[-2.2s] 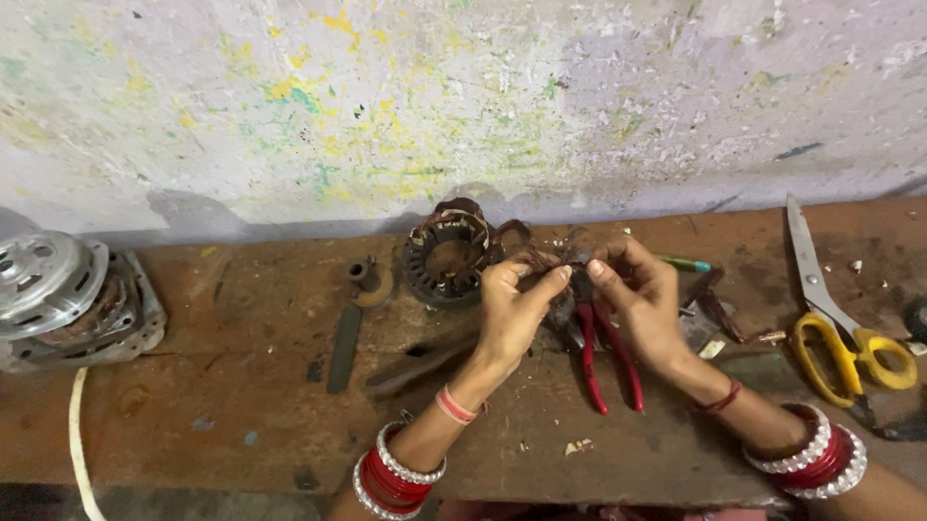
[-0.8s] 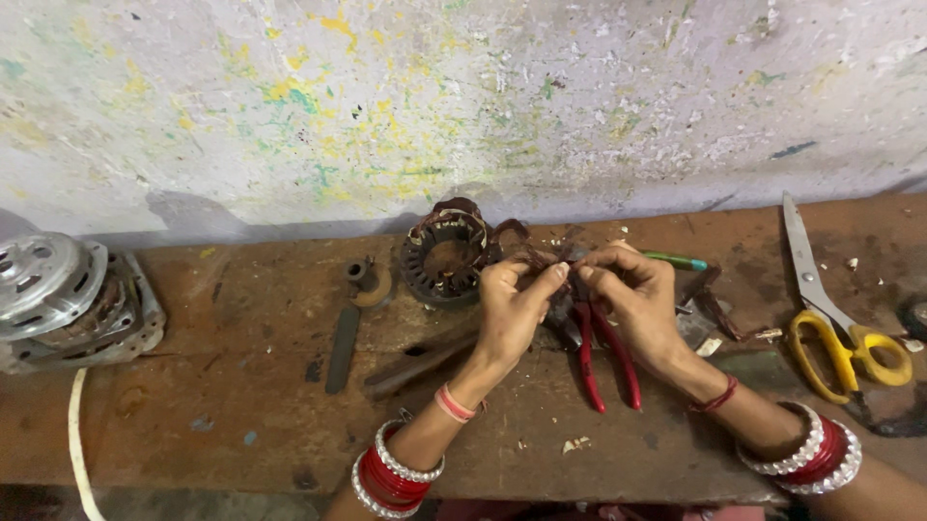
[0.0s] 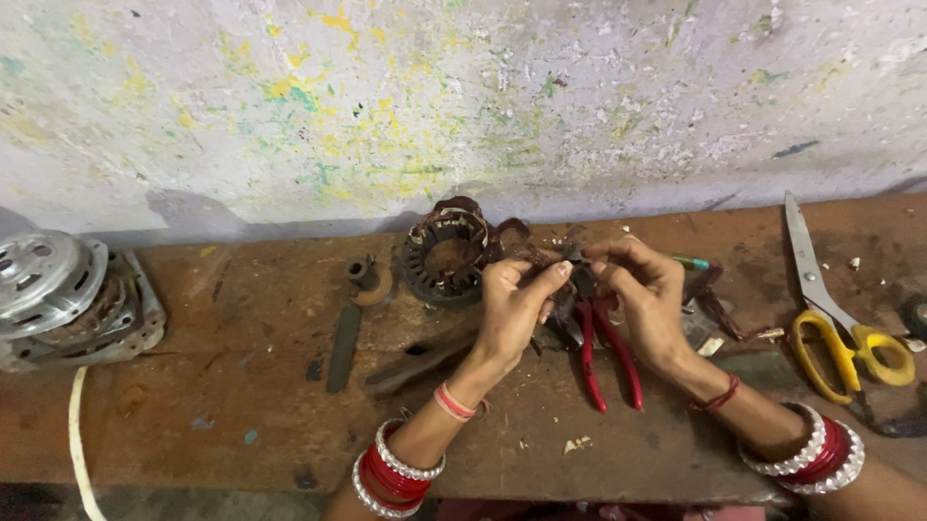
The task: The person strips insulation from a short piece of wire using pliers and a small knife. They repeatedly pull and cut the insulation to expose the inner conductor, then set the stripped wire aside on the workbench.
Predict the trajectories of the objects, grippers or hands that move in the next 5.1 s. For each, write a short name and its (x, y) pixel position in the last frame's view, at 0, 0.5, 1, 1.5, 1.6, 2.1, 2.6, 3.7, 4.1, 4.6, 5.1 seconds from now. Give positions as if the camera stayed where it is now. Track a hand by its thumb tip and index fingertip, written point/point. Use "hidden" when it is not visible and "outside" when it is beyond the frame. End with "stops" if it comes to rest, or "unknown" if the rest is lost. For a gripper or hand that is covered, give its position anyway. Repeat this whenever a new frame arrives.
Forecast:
left hand: (563, 270)/(571, 274) (565, 269)/(571, 275) (561, 263)/(568, 272) (561, 263)/(568, 271) (559, 261)/(565, 271) (558, 260)/(565, 269) (559, 261)/(566, 268) (556, 263)/(562, 267) (549, 258)/(553, 264) (555, 264)/(563, 264) (554, 261)/(562, 267)
right hand: (601, 266)/(590, 253) (604, 263)/(592, 249) (603, 264)/(591, 254) (598, 263)/(594, 248) (598, 263)/(594, 250) (600, 265)/(596, 248) (599, 265)/(593, 253) (589, 272)/(585, 274) (582, 279)/(577, 281) (593, 267)/(584, 267) (589, 273)/(585, 274)

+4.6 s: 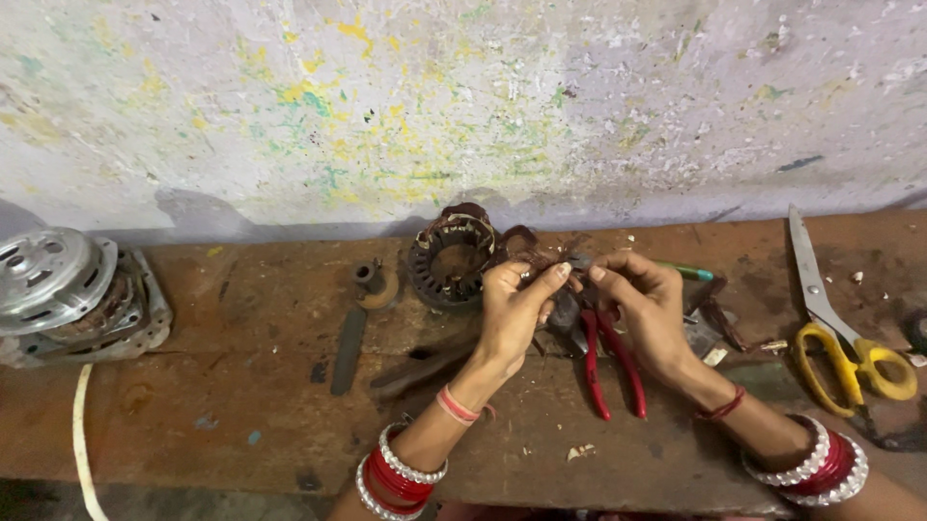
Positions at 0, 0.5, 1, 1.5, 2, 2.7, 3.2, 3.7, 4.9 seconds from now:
small bundle of copper wire: (555, 266) (557, 264) (556, 262) (557, 268) (556, 272) (556, 278) (572, 279) (566, 288) (565, 287)
left hand: (564, 270)/(571, 270) (563, 267)/(570, 273) (563, 268)/(570, 272) (570, 272)/(575, 276) (571, 274)/(572, 274) (569, 276)/(566, 278) (605, 411)/(559, 362) (625, 391)/(593, 339) (597, 326)/(559, 267)
right hand: (600, 274)/(591, 274) (597, 280)/(592, 281) (610, 274)/(602, 261) (603, 274)/(601, 272) (567, 309)/(580, 267) (569, 315)/(582, 271) (584, 300)/(582, 276) (579, 303)/(574, 273) (579, 307)/(574, 277)

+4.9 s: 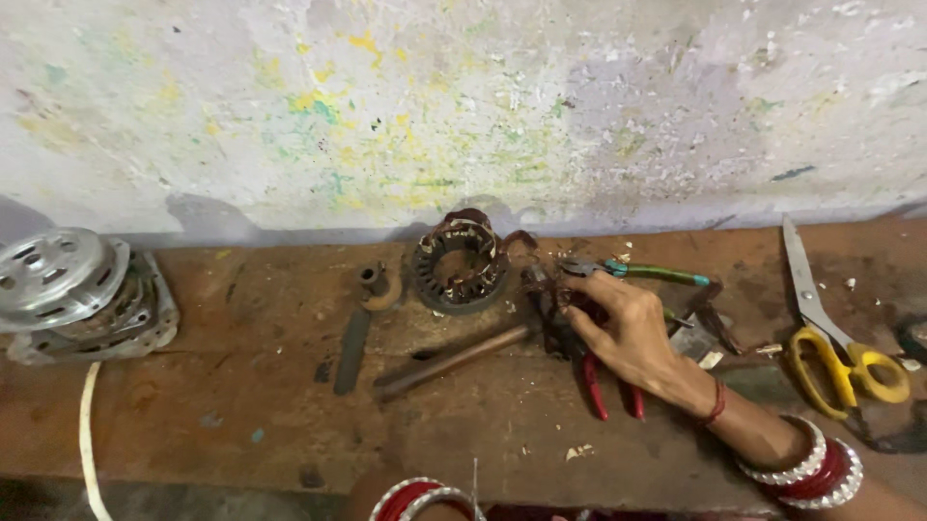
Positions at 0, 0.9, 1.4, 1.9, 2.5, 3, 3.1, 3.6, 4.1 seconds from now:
small bundle of copper wire: (561, 291) (576, 262) (566, 272) (570, 275) (570, 269) (562, 269) stops
left hand: (591, 327)/(555, 270) (583, 276)/(575, 287) (556, 271)/(563, 280) (574, 288)/(578, 287) (564, 276)/(577, 280) (564, 277)/(570, 277) stops
right hand: (574, 310)/(569, 281) (588, 286)/(590, 257) (573, 309)/(587, 293) (607, 266)/(599, 246) (605, 279)/(603, 250) (595, 288)/(586, 255) (595, 285)/(587, 249) (601, 285)/(591, 250) (594, 290)/(584, 255)

